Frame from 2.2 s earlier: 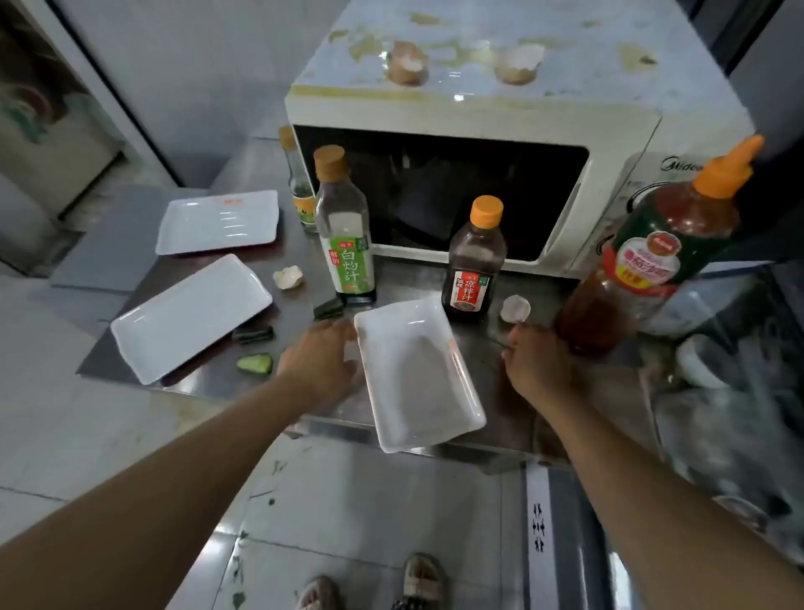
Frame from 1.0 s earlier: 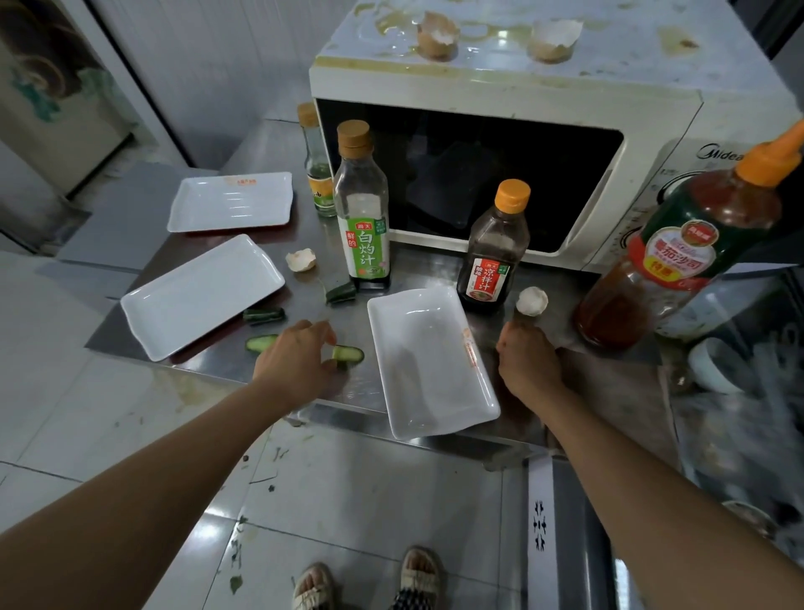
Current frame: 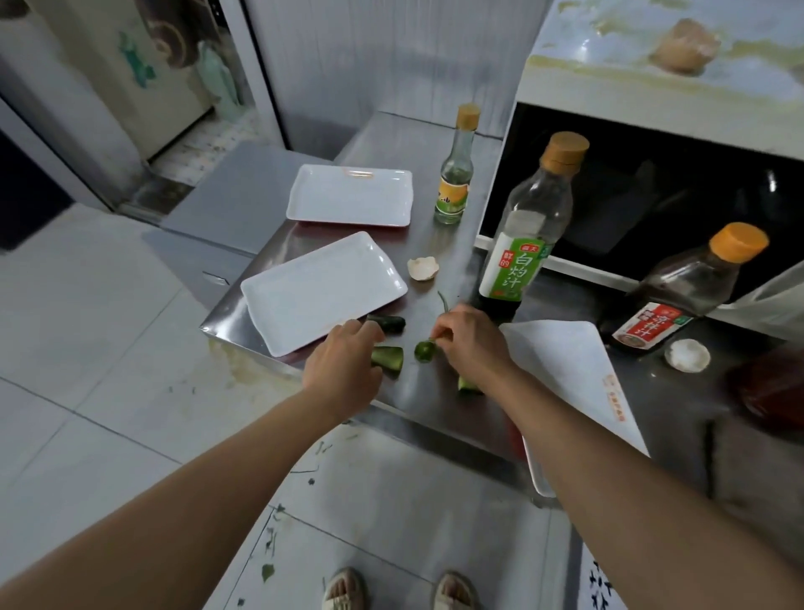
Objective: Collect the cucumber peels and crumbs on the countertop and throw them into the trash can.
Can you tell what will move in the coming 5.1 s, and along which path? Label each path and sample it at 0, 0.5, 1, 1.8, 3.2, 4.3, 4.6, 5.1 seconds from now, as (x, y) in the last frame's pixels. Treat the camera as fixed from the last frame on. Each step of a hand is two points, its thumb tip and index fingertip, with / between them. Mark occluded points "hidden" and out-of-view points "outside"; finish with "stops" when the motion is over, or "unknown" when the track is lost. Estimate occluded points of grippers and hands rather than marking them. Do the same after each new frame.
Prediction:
thin cucumber peel strip: hidden hidden hidden hidden (415, 243) (354, 342) (346, 354) (349, 351)
small cucumber peel scrap: (442, 342) (432, 339) (442, 295) (424, 297) hidden hidden hidden hidden
small round cucumber end: (425, 351) (425, 351) (425, 351) (425, 351) (425, 351) (425, 351) (424, 350) (418, 323)
left hand: (377, 360)/(381, 329) (372, 357)/(376, 326) (376, 342)/(382, 313) (374, 329)/(379, 305) (377, 242)/(431, 260) (334, 301)/(388, 313) (324, 314)/(376, 324) (328, 312)/(378, 322)
right hand: (439, 333)/(434, 334) (444, 343)/(446, 339) (447, 296)/(447, 293) (443, 292)/(442, 289) (429, 252)/(417, 242) (440, 346)/(427, 325) (423, 361)/(418, 334) (413, 327)/(416, 314)

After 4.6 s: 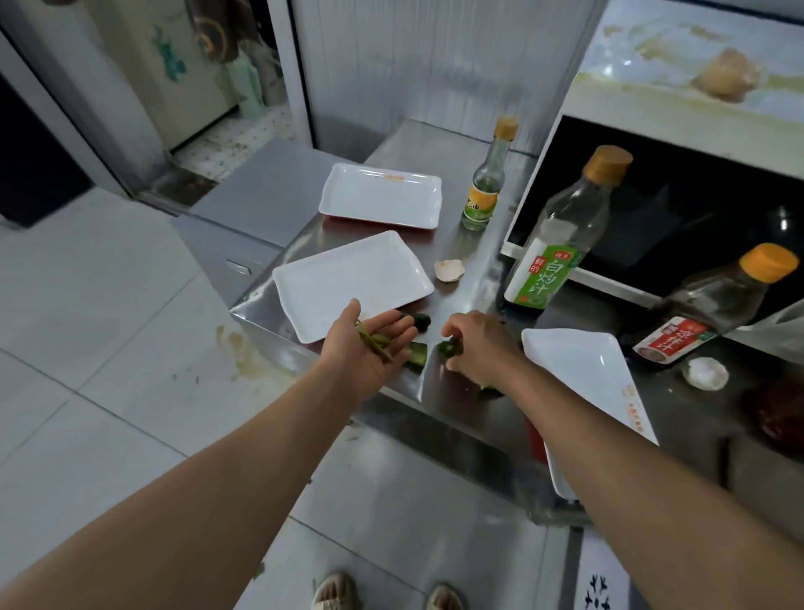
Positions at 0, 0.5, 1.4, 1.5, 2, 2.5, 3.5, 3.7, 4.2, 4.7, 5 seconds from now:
thin cucumber peel strip: (374, 345) (379, 342) (384, 337) (385, 346) (376, 351) (386, 329) hidden hidden hidden hidden hidden
small round cucumber end: (447, 348) (446, 320) (394, 327) (394, 337) (388, 345) (396, 324) hidden hidden hidden hidden hidden
light green cucumber chunk: (495, 383) (495, 383) (495, 383) (495, 383) (492, 379) (417, 310) (371, 333) (365, 336) (350, 337) (338, 339) (339, 331)
dark green cucumber piece: (488, 328) (488, 328) (488, 328) (488, 328) (488, 328) (488, 328) (488, 328) (480, 327) (427, 325) (401, 348) (406, 322)
long dark cucumber piece: (418, 322) (418, 322) (418, 322) (418, 322) (418, 322) (418, 322) (418, 322) (418, 322) (418, 322) (418, 322) (400, 321)
left hand: (357, 303)/(406, 317) (361, 302)/(409, 315) (379, 294)/(422, 307) (381, 303)/(423, 317) (373, 310)/(412, 323) (374, 288)/(424, 303) (359, 295)/(399, 306) (354, 298)/(392, 309) (337, 299)/(376, 309) (327, 301)/(364, 312) (328, 293)/(365, 305)
right hand: (446, 358)/(442, 333) (441, 324)/(445, 311) (495, 357)/(484, 323) (497, 374)/(490, 339) (487, 383)/(489, 363) (404, 326)/(411, 298) (482, 339)/(482, 307) (478, 338)/(481, 318) (429, 328)/(419, 313) (398, 358)/(404, 335) (406, 328)/(412, 309)

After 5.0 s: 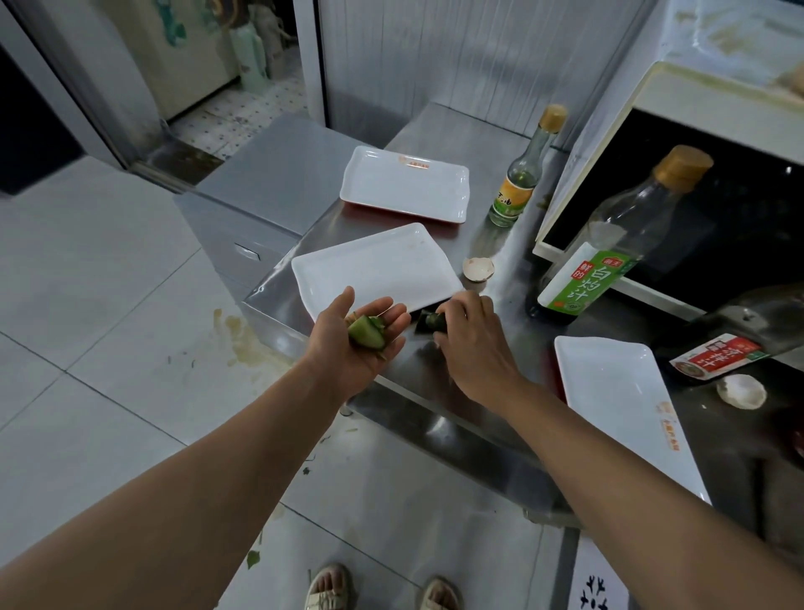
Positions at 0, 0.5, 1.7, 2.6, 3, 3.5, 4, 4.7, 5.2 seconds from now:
light green cucumber chunk: (367, 332) (368, 328) (412, 336) (564, 329) (613, 424) outside hidden hidden hidden
dark green cucumber piece: (433, 323) (425, 328) (484, 321) (672, 324) outside hidden hidden hidden hidden
long dark cucumber piece: (425, 321) (425, 316) (478, 305) hidden hidden hidden hidden hidden hidden
left hand: (356, 290)/(395, 305) (356, 287)/(395, 301) (394, 286)/(439, 302) (538, 234)/(618, 272) (630, 312)/(713, 395) outside unknown
right hand: (433, 330)/(441, 310) (424, 340)/(429, 309) (475, 330)/(477, 296) (643, 333)/(659, 279) (773, 496)/outside unknown

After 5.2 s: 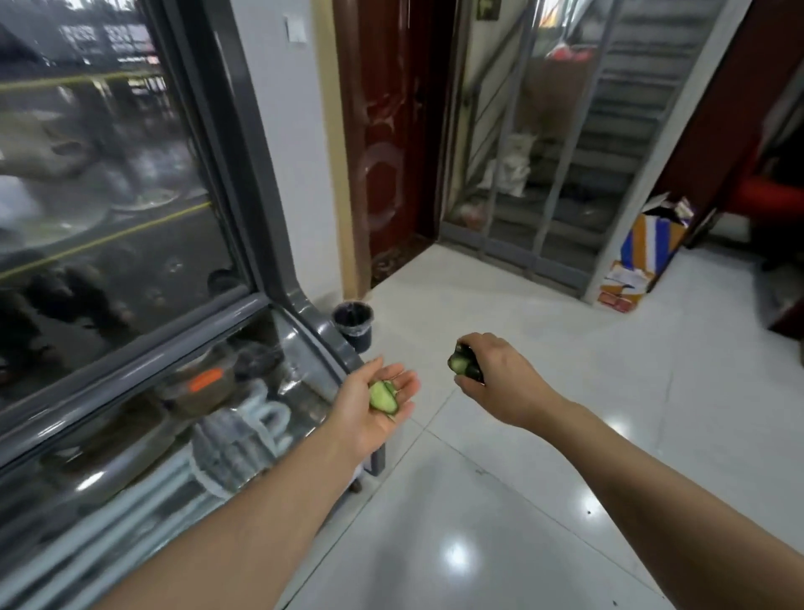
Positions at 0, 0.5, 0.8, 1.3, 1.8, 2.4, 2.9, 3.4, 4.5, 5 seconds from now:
light green cucumber chunk: (383, 396) (468, 300) (455, 270) (434, 228) (424, 203) (379, 193) (356, 188) (372, 202) (368, 297) (359, 321)
dark green cucumber piece: (464, 362) (529, 264) (503, 237) (471, 199) (441, 178) (387, 177) (350, 176) (352, 199) (352, 293) (352, 318)
left hand: (386, 360)/(405, 370) (477, 267)/(492, 270) (460, 243)/(474, 242) (435, 205)/(447, 204) (419, 187)/(429, 184) (371, 184)/(379, 179) (343, 186)/(349, 179) (361, 203)/(361, 198) (361, 299)/(359, 294) (352, 323)/(351, 320)
right hand: (458, 370)/(458, 344) (527, 267)/(523, 254) (502, 239)/(498, 229) (470, 201)/(466, 194) (442, 181)/(436, 175) (389, 179)/(382, 176) (352, 176)/(342, 176) (357, 199)/(346, 201) (355, 292)/(346, 297) (353, 316)/(346, 321)

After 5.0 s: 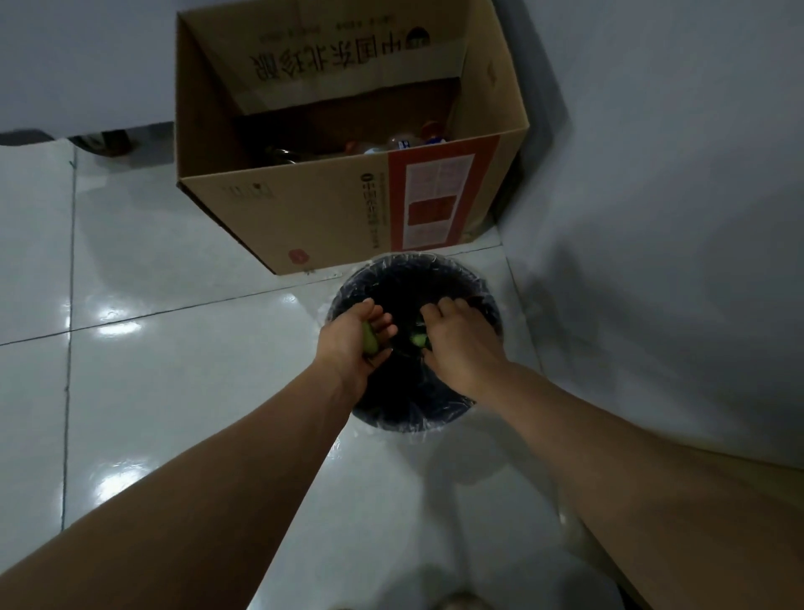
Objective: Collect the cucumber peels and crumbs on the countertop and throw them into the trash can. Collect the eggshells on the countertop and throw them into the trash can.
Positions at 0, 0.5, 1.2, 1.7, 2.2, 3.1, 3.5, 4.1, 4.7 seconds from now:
light green cucumber chunk: (368, 338) (409, 382) (409, 382) (409, 382) hidden hidden hidden hidden hidden
left hand: (373, 305)/(388, 310) (390, 318)/(362, 299) unknown
right hand: (422, 346)/(424, 312) (434, 366)/(431, 295) unknown

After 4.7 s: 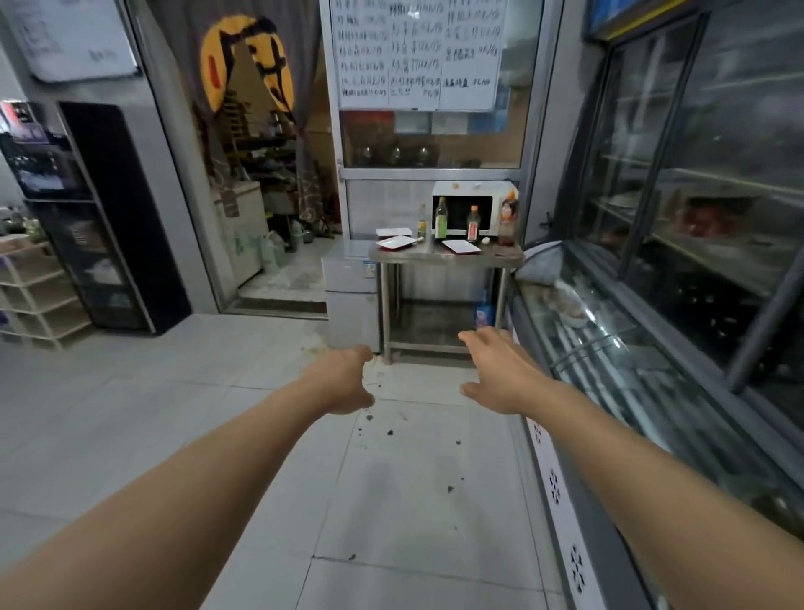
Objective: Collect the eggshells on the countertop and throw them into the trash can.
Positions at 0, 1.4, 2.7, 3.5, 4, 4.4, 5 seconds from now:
eggshell half: hidden (422, 239) (422, 239) (422, 239) (424, 238) (428, 229) (456, 224)
left hand: (371, 397)/(368, 353) (412, 233)/(413, 223) (422, 231)/(423, 227) (423, 242)/(422, 239) (425, 240)/(423, 237) (429, 231)/(429, 227) (457, 226)/(457, 222)
right hand: (459, 381)/(461, 330) (442, 223)/(448, 206) (442, 227)/(446, 221) (447, 237)/(450, 232) (448, 237)/(452, 231) (454, 229)/(459, 223) (482, 232)/(489, 225)

